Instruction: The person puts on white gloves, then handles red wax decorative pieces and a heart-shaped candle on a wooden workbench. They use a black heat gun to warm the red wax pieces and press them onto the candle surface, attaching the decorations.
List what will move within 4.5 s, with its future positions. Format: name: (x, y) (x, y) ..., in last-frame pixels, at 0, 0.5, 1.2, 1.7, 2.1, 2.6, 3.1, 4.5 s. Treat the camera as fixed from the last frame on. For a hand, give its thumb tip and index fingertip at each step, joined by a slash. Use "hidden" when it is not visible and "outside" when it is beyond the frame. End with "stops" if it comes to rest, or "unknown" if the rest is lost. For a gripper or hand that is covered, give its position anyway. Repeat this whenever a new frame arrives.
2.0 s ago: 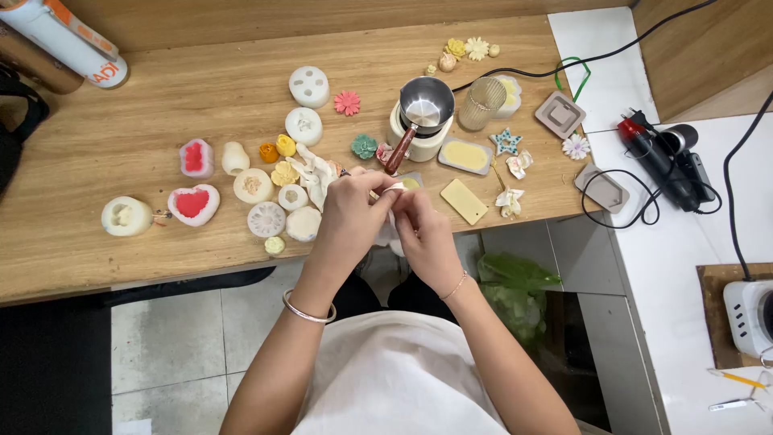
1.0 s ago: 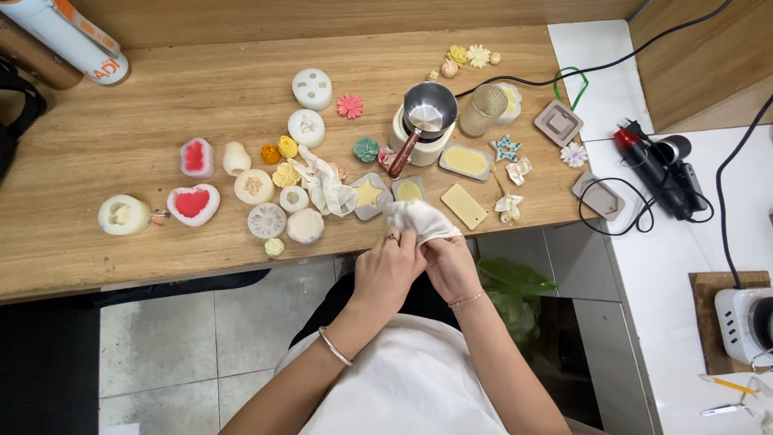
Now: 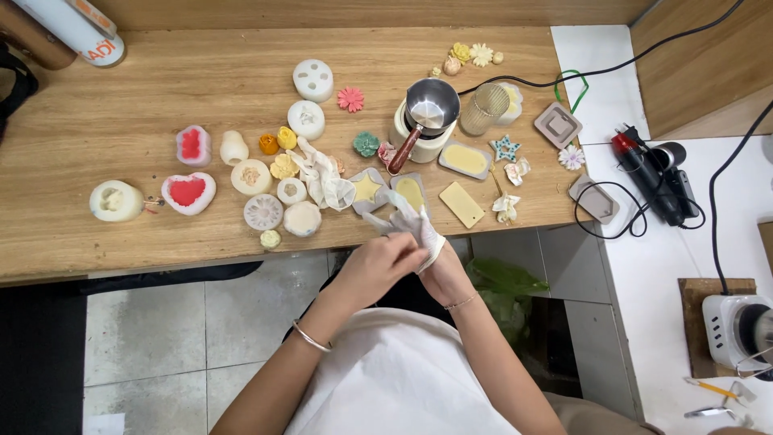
white latex glove: (413, 227) (393, 252) (419, 219) (439, 219) (439, 216) (478, 205) (451, 219) (451, 241)
left hand: (422, 253)/(411, 256) (383, 201)/(383, 212) (425, 266)/(416, 258) (443, 278)/(435, 269) (454, 288)/(440, 287) (448, 272)/(439, 266) (459, 301)/(452, 290) (454, 282)/(435, 258)
right hand: (427, 224)/(403, 224) (405, 249)/(390, 247) (438, 219)/(411, 207) (461, 222)/(440, 209) (466, 198)/(430, 184) (500, 221)/(486, 197) (483, 218)/(455, 189) (450, 214)/(418, 193)

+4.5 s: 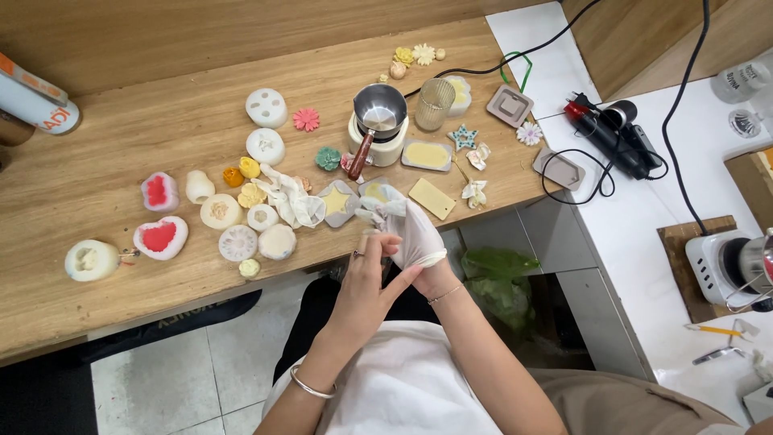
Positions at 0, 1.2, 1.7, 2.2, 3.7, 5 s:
white latex glove: (408, 230) (395, 236) (359, 248) (368, 248) (431, 220) hidden
left hand: (416, 268)/(396, 248) (403, 283)/(402, 287) (381, 263)/(380, 264) (364, 257)/(363, 261) (416, 255)/(411, 255) (342, 287)/(332, 301)
right hand: (404, 204)/(370, 190) (401, 211)/(370, 199) (366, 236)/(343, 232) (360, 233)/(338, 232) (442, 176)/(424, 167) (482, 150)/(492, 139)

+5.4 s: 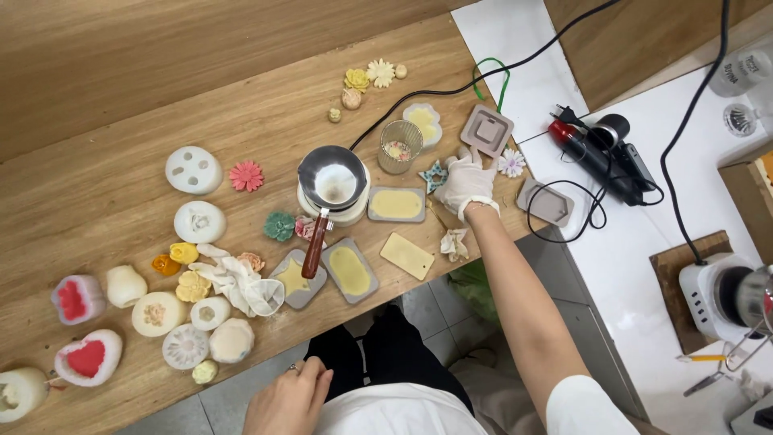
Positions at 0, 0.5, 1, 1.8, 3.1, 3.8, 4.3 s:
blue and white star-shaped wax piece: (434, 176) (381, 186) (336, 182) stops
white latex glove: (239, 283) (239, 283) (239, 283) (240, 286) (202, 199) (187, 207) (182, 199)
left hand: (328, 372)/(315, 380) (354, 298)/(348, 299) (282, 329)/(252, 319) (257, 294)/(245, 299) (211, 209)/(205, 214) (227, 235)/(208, 211) (188, 216)/(199, 211)
right hand: (444, 198)/(447, 164) (391, 191)/(390, 188) (434, 173)/(426, 167) (358, 294)/(344, 279) (176, 180)/(192, 183) (182, 211)/(177, 200) (190, 249)/(156, 245)

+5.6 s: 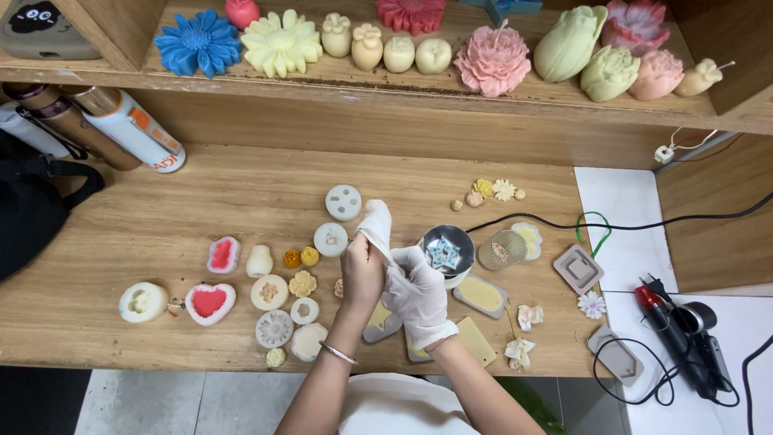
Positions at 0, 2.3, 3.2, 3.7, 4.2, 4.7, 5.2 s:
white latex glove: (377, 230) (338, 371) (433, 260) (448, 255) (459, 265) (471, 274) (469, 272)
left hand: (376, 232)/(384, 232) (272, 417)/(315, 404) (429, 273)/(438, 274) (437, 266)/(446, 246) (458, 284)/(463, 285) (456, 295)/(455, 300) (467, 307)/(476, 290)
right hand: (387, 267)/(387, 264) (362, 374)/(346, 341) (462, 293)/(469, 291) (448, 301)/(455, 299) (454, 318)/(467, 317) (466, 326)/(478, 322) (503, 277)/(488, 270)

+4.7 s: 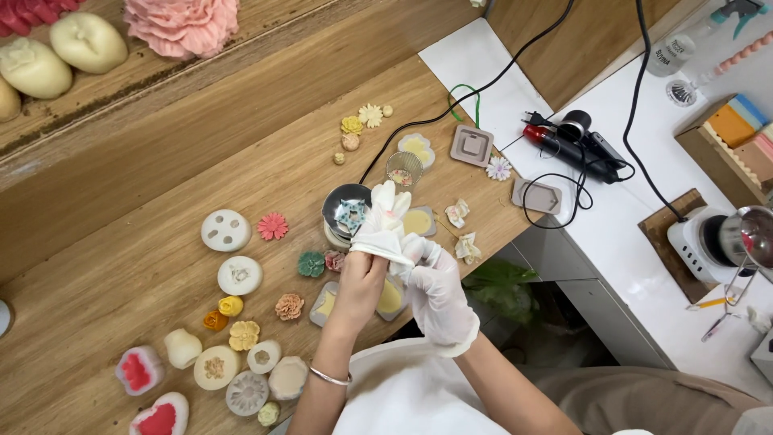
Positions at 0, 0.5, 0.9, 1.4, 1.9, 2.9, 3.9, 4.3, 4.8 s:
white latex glove: (383, 226) (377, 229) (345, 225) (339, 216) (334, 230) (341, 223) (343, 197) (329, 178) (337, 188)
left hand: (384, 250)/(386, 254) (395, 260)/(393, 239) (374, 235)/(369, 201) (371, 227)/(341, 186) (275, 196)/(371, 176) (307, 221)/(343, 190) (330, 172)/(342, 137) (326, 162)/(335, 137) (354, 160)/(360, 139)
right hand: (403, 278)/(410, 268) (406, 215)/(391, 216) (435, 192)/(418, 192) (361, 252)/(363, 249) (413, 187)/(416, 175) (363, 271)/(374, 236) (363, 266)/(362, 245) (322, 240)/(335, 208) (365, 245)/(366, 222)

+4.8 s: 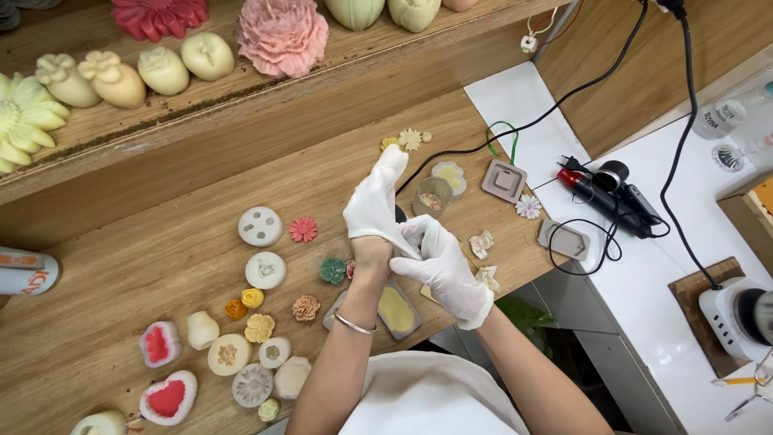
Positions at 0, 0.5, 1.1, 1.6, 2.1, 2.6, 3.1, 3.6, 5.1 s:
white latex glove: (376, 203) (376, 199) (369, 153) (371, 159) (362, 157) (382, 161) (397, 177) (391, 202) hidden
left hand: (396, 179)/(404, 161) (390, 175)/(340, 164) (424, 148)/(376, 89) (418, 143)/(365, 94) (332, 119)/(355, 95) (381, 118)/(371, 85) (355, 109)/(413, 59) (331, 138)/(396, 83) unknown
right hand: (394, 261)/(398, 239) (388, 259)/(397, 253) (407, 184)/(397, 167) (416, 206)/(413, 201) (370, 225)/(391, 191) (397, 219)/(413, 225) (395, 218)/(410, 204) (398, 261)/(405, 256) outside

